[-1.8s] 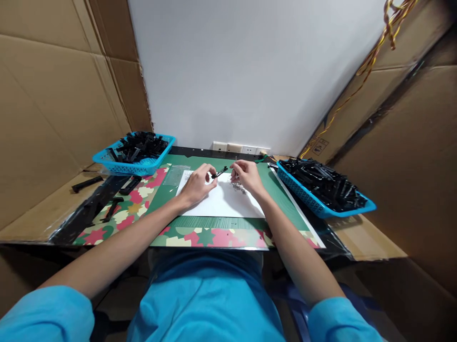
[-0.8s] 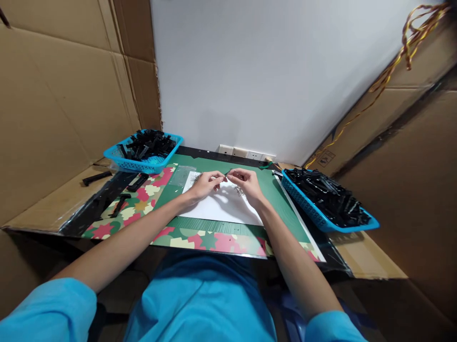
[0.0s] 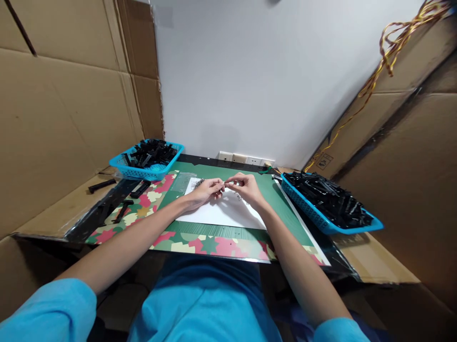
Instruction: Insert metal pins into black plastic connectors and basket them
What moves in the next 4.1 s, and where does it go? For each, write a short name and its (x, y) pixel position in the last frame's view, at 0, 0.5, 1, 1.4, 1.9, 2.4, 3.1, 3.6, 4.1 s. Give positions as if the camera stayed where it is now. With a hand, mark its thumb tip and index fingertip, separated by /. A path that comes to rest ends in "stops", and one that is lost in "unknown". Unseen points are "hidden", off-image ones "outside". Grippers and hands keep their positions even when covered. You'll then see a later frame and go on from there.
black plastic connector: (222, 187) (224, 183) (222, 185) (225, 176) (225, 175) (228, 175) (222, 179) stops
thin metal pin: hidden hidden hidden hidden (226, 198) (227, 198) (233, 192) stops
left hand: (226, 183)/(223, 190) (227, 185)/(223, 190) (224, 186)/(224, 190) (222, 181)/(225, 178) (225, 182)/(223, 173) (226, 183)/(224, 176) (221, 173)/(223, 180) (224, 177)/(226, 175) (225, 183)/(225, 180)
right hand: (225, 184)/(225, 183) (225, 184)/(225, 187) (226, 187)/(225, 192) (231, 183)/(226, 186) (227, 183)/(225, 191) (227, 183)/(226, 191) (226, 182)/(226, 183) stops

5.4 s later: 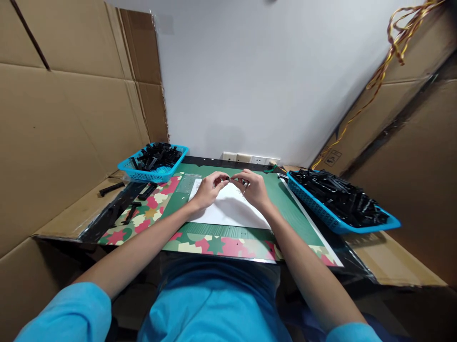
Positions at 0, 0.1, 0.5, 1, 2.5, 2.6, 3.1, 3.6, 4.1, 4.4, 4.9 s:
black plastic connector: (226, 179) (226, 178) (226, 179) (228, 182) (231, 193) (231, 194) (230, 194) (230, 195) (231, 194) (229, 195) (229, 191)
left hand: (229, 181)/(230, 178) (229, 181)/(231, 179) (229, 181)/(230, 179) (229, 183)/(232, 180) (229, 196)/(232, 196) (229, 197)/(232, 197) (228, 197)/(232, 198) (229, 198)/(230, 201) (230, 199)/(229, 202) (230, 198)/(231, 201) (228, 195)/(230, 195)

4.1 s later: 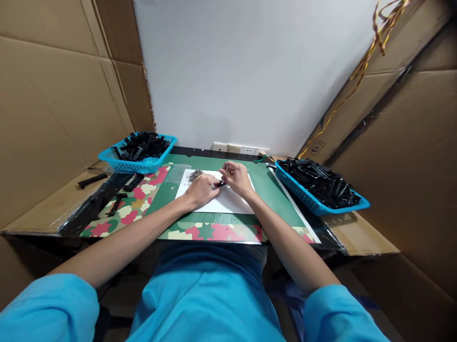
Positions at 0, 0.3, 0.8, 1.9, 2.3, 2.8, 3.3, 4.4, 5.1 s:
right hand: (217, 170)/(224, 174) (219, 168)/(224, 174) (226, 170)/(224, 175) (227, 183)/(221, 184) (226, 183)/(220, 184) (225, 183)/(219, 184) (225, 182)/(223, 188) (218, 167)/(223, 170) (217, 169)/(222, 172)

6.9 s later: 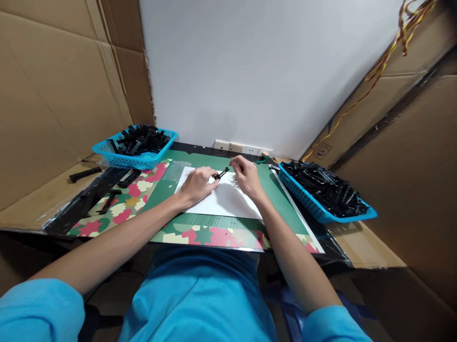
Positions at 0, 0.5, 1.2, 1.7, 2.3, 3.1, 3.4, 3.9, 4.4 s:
black plastic connector: (222, 174) (220, 170) (219, 171) (220, 162) (219, 162) (221, 165) (223, 166) (223, 170) (222, 181)
left hand: (217, 179)/(220, 176) (216, 175)/(218, 172) (217, 175)/(220, 171) (217, 171)/(220, 166) (213, 170)/(216, 169) (213, 173)/(216, 173) (213, 175)/(217, 173) (222, 173)/(219, 169) (218, 182)/(220, 179)
right hand: (232, 163)/(231, 167) (220, 174)/(219, 173) (224, 170)/(221, 172) (227, 166)/(227, 167) (226, 172)/(224, 176) (223, 177)/(222, 178) (221, 177)/(223, 180) (226, 172)/(224, 170) (228, 173)/(227, 174)

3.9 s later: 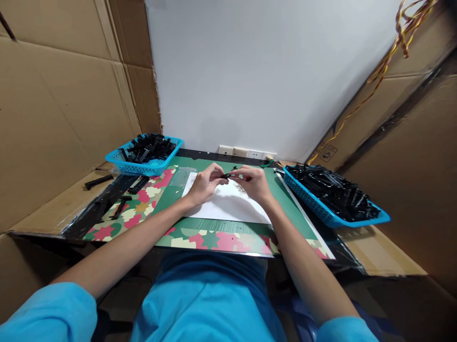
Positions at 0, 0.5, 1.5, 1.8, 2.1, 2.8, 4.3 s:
black plastic connector: (228, 175) (228, 186) (224, 189) (223, 189) (222, 188) (215, 173) (226, 176)
thin metal pin: hidden hidden (231, 173) (230, 173) (230, 174) (235, 204) (231, 180)
left hand: (227, 179)/(224, 174) (224, 187)/(225, 184) (220, 193)/(220, 195) (220, 193)/(217, 196) (220, 192)/(216, 195) (218, 176)/(216, 171) (233, 183)/(232, 188)
right hand: (231, 177)/(229, 175) (233, 178)/(232, 179) (222, 175)/(226, 182) (221, 176)/(226, 185) (221, 176)/(226, 186) (237, 216)/(239, 212) (231, 179)/(232, 182)

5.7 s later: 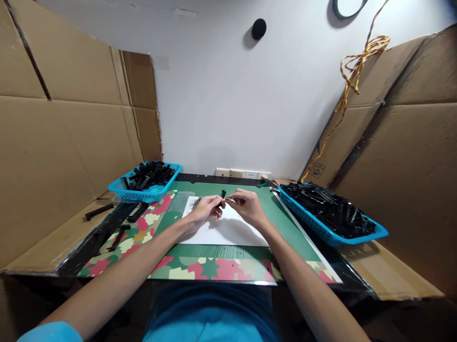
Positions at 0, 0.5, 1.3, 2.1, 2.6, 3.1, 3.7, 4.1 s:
black plastic connector: (222, 198) (222, 195) (221, 193) (222, 196) (218, 204) (221, 210) (227, 214) (227, 214)
thin metal pin: (227, 199) (228, 199) (222, 200) (222, 202) (223, 202) (224, 209) hidden hidden
left hand: (224, 197)/(224, 206) (227, 200)/(224, 206) (220, 192)/(222, 184) (222, 196)/(229, 192) (221, 199)/(228, 199) (220, 210)/(222, 207) (223, 216)/(223, 214) (222, 217)/(223, 215)
right hand: (226, 200)/(225, 201) (225, 200)/(227, 202) (223, 201)/(220, 202) (222, 202)/(220, 206) (224, 203)/(220, 204) (226, 209)/(226, 210) (231, 202)/(225, 205) (227, 197)/(229, 202)

